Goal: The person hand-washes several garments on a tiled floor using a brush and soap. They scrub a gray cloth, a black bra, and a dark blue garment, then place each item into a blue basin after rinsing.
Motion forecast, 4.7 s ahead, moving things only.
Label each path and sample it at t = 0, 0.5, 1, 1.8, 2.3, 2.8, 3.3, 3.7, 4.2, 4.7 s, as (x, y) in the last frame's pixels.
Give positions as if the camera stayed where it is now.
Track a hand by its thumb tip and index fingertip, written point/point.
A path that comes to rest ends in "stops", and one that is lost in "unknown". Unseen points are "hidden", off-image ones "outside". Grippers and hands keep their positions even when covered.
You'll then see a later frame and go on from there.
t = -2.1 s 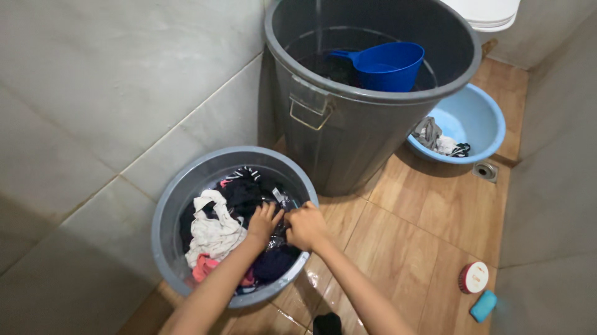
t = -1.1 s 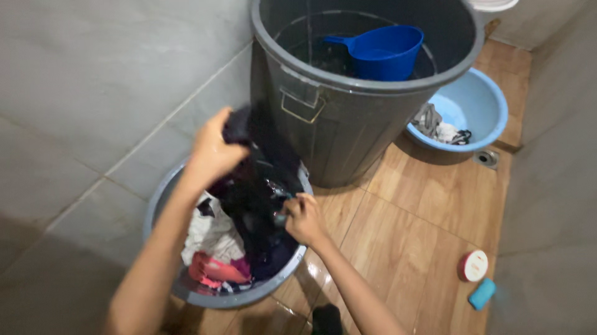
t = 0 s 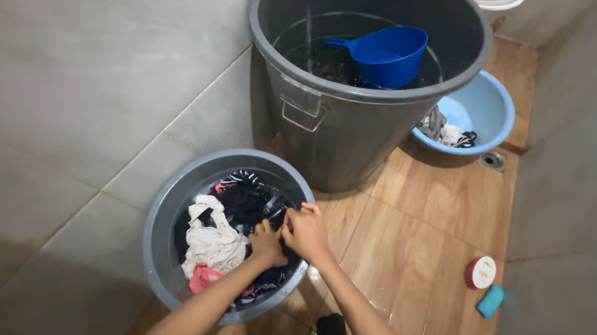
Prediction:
black bra: (272, 244) (274, 222) (377, 188) (393, 250) (401, 257) (403, 260) (397, 254) (396, 256) (397, 262) (393, 257)
blue soap bar: (491, 301) (491, 301) (491, 301) (491, 301) (491, 301) (484, 294) (422, 242) (419, 240) (450, 267) (487, 325)
red and white scrub brush: (480, 273) (480, 273) (480, 273) (480, 273) (480, 273) (480, 273) (480, 273) (480, 273) (480, 273) (472, 262)
left hand: (281, 264)/(282, 225) (275, 222)/(268, 208) (400, 181)/(398, 174) (339, 257)/(332, 250) (360, 265)/(359, 262) (359, 280)/(372, 253) (376, 281)/(375, 263) (359, 278)/(348, 280) (346, 273)/(335, 264) (333, 254)/(331, 256)
right hand: (285, 224)/(288, 225) (284, 219)/(286, 220) (348, 220)/(364, 195) (424, 267)/(430, 253) (459, 263)/(469, 265) (466, 284)/(476, 292) (400, 244)/(413, 246) (394, 241)/(408, 247) (423, 269)/(437, 276) (458, 263)/(490, 259)

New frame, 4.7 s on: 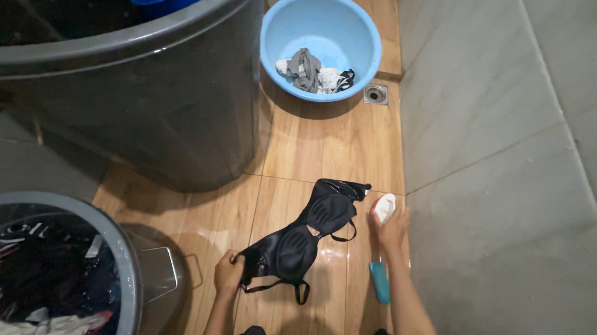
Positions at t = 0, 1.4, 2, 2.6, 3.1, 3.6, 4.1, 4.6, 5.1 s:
black bra: (309, 233) (321, 211) (331, 208) (329, 205) (327, 207) (323, 213) (324, 215) stops
red and white scrub brush: (383, 208) (316, 213) (272, 270) (286, 229) (331, 222) (315, 240) (346, 220) (324, 197) (285, 243)
left hand: (241, 256)/(240, 258) (256, 270)/(261, 261) (265, 303)/(266, 283) (268, 262)/(259, 242) (268, 278)/(262, 252) (311, 289)/(306, 258) (303, 292)/(304, 257) (304, 299)/(304, 263) (304, 295)/(306, 265)
right hand: (372, 214)/(398, 199) (308, 230)/(308, 202) (262, 277)/(262, 259) (273, 240)/(280, 222) (324, 234)/(331, 206) (313, 241)/(319, 222) (339, 226)/(352, 211) (325, 204)/(326, 187) (296, 217)/(303, 207)

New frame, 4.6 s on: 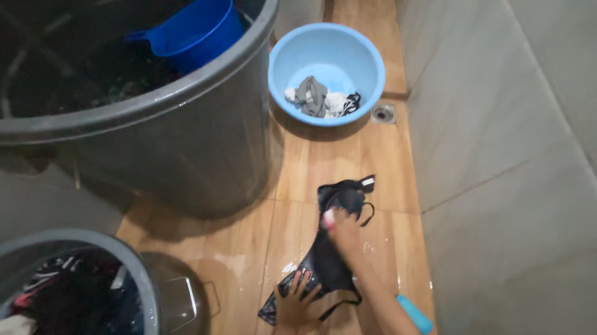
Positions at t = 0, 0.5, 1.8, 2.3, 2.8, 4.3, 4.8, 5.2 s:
black bra: (332, 240) (332, 240) (322, 250) (316, 259) (312, 264) (317, 268) (304, 276) (280, 289)
red and white scrub brush: (332, 220) (297, 268) (380, 249) (303, 266) (331, 259) (333, 217) (334, 248) (335, 236)
left hand: (321, 326)/(318, 287) (320, 321)/(320, 289) (294, 295)/(297, 291) (320, 311)/(311, 275) (324, 313)/(312, 278) (327, 313)/(315, 278) (312, 300)/(310, 293) (302, 290)/(296, 270)
right hand: (333, 226)/(334, 209) (307, 241)/(313, 231) (370, 260)/(378, 239) (308, 265)/(313, 246) (337, 249)/(346, 235) (329, 225)/(331, 203) (328, 255)/(341, 236) (336, 246)/(343, 230)

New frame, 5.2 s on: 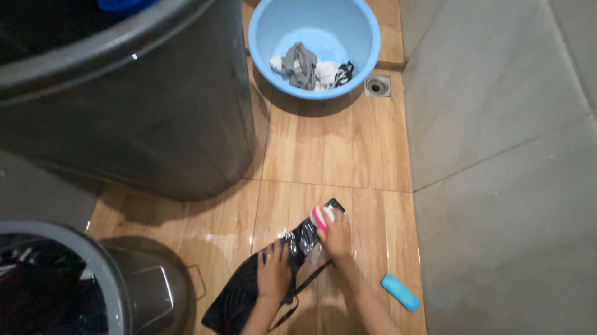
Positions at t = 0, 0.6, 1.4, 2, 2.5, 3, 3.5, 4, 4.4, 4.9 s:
black bra: (267, 272) (265, 260) (263, 282) (310, 276) (324, 195) (335, 198) (333, 196) (342, 197) (327, 215) (332, 218)
red and white scrub brush: (323, 218) (334, 198) (308, 224) (366, 234) (406, 207) (298, 216) (304, 223) (310, 211) (297, 239) (331, 206)
left hand: (289, 273)/(283, 252) (294, 275)/(270, 240) (289, 272)/(266, 250) (272, 297)/(258, 277) (271, 254)/(275, 244) (264, 271)/(276, 251) (259, 276)/(254, 275) (258, 295)/(262, 287) (281, 293)/(273, 279) (309, 293)/(301, 258)
right hand: (324, 228)/(331, 211) (323, 213)/(329, 205) (305, 234)/(305, 214) (358, 244)/(351, 221) (386, 203)/(404, 188) (298, 232)/(296, 203) (303, 240)/(302, 206) (308, 223)/(310, 197) (298, 251)/(298, 224) (324, 217)/(332, 196)

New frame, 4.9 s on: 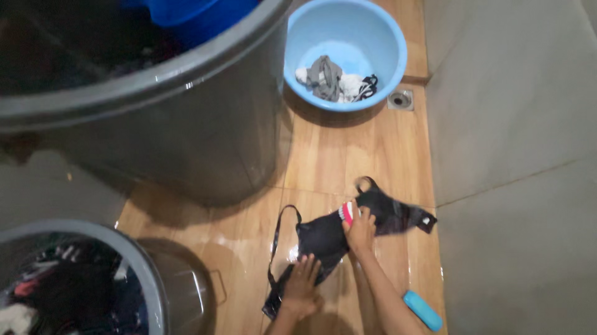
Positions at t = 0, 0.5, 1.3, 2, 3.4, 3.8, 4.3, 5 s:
black bra: (349, 225) (351, 234) (318, 255) (316, 265) (300, 260) (304, 262) (299, 265) (298, 267)
red and white scrub brush: (350, 213) (328, 206) (362, 248) (363, 209) (384, 246) (402, 248) (386, 218) (410, 215)
left hand: (322, 298)/(316, 262) (327, 307)/(320, 268) (282, 305)/(280, 284) (335, 299)/(327, 265) (322, 270)/(326, 240) (318, 279)/(324, 246) (315, 282)/(321, 253) (314, 292)/(319, 256)
right hand: (342, 224)/(352, 203) (325, 216)/(333, 204) (356, 259)/(360, 233) (355, 214)/(358, 201) (377, 253)/(377, 235) (395, 255)/(404, 236) (367, 226)/(378, 219) (402, 224)/(420, 206)

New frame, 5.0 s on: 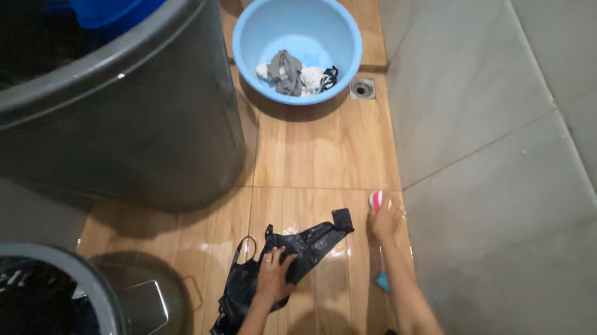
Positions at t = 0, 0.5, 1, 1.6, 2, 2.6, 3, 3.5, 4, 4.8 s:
black bra: (274, 266) (266, 281) (263, 281) (305, 267) (336, 240) (303, 234) (286, 228) (294, 198) (297, 179) (302, 213)
red and white scrub brush: (379, 202) (379, 236) stops
left hand: (293, 289)/(294, 253) (266, 325)/(258, 270) (255, 306)/(250, 294) (302, 236)/(289, 208) (324, 179)/(332, 172) (304, 181)/(292, 186) (268, 184)/(271, 182) (301, 234)/(294, 204) (254, 176)/(263, 169) (280, 197)/(296, 201)
right hand: (373, 211)/(388, 192) (310, 253)/(320, 227) (311, 246)/(310, 217) (327, 299)/(341, 205) (317, 261)/(311, 204) (285, 223)/(293, 207) (276, 230)/(284, 223) (284, 192)/(290, 170) (295, 185)/(310, 167) (306, 228)/(295, 219)

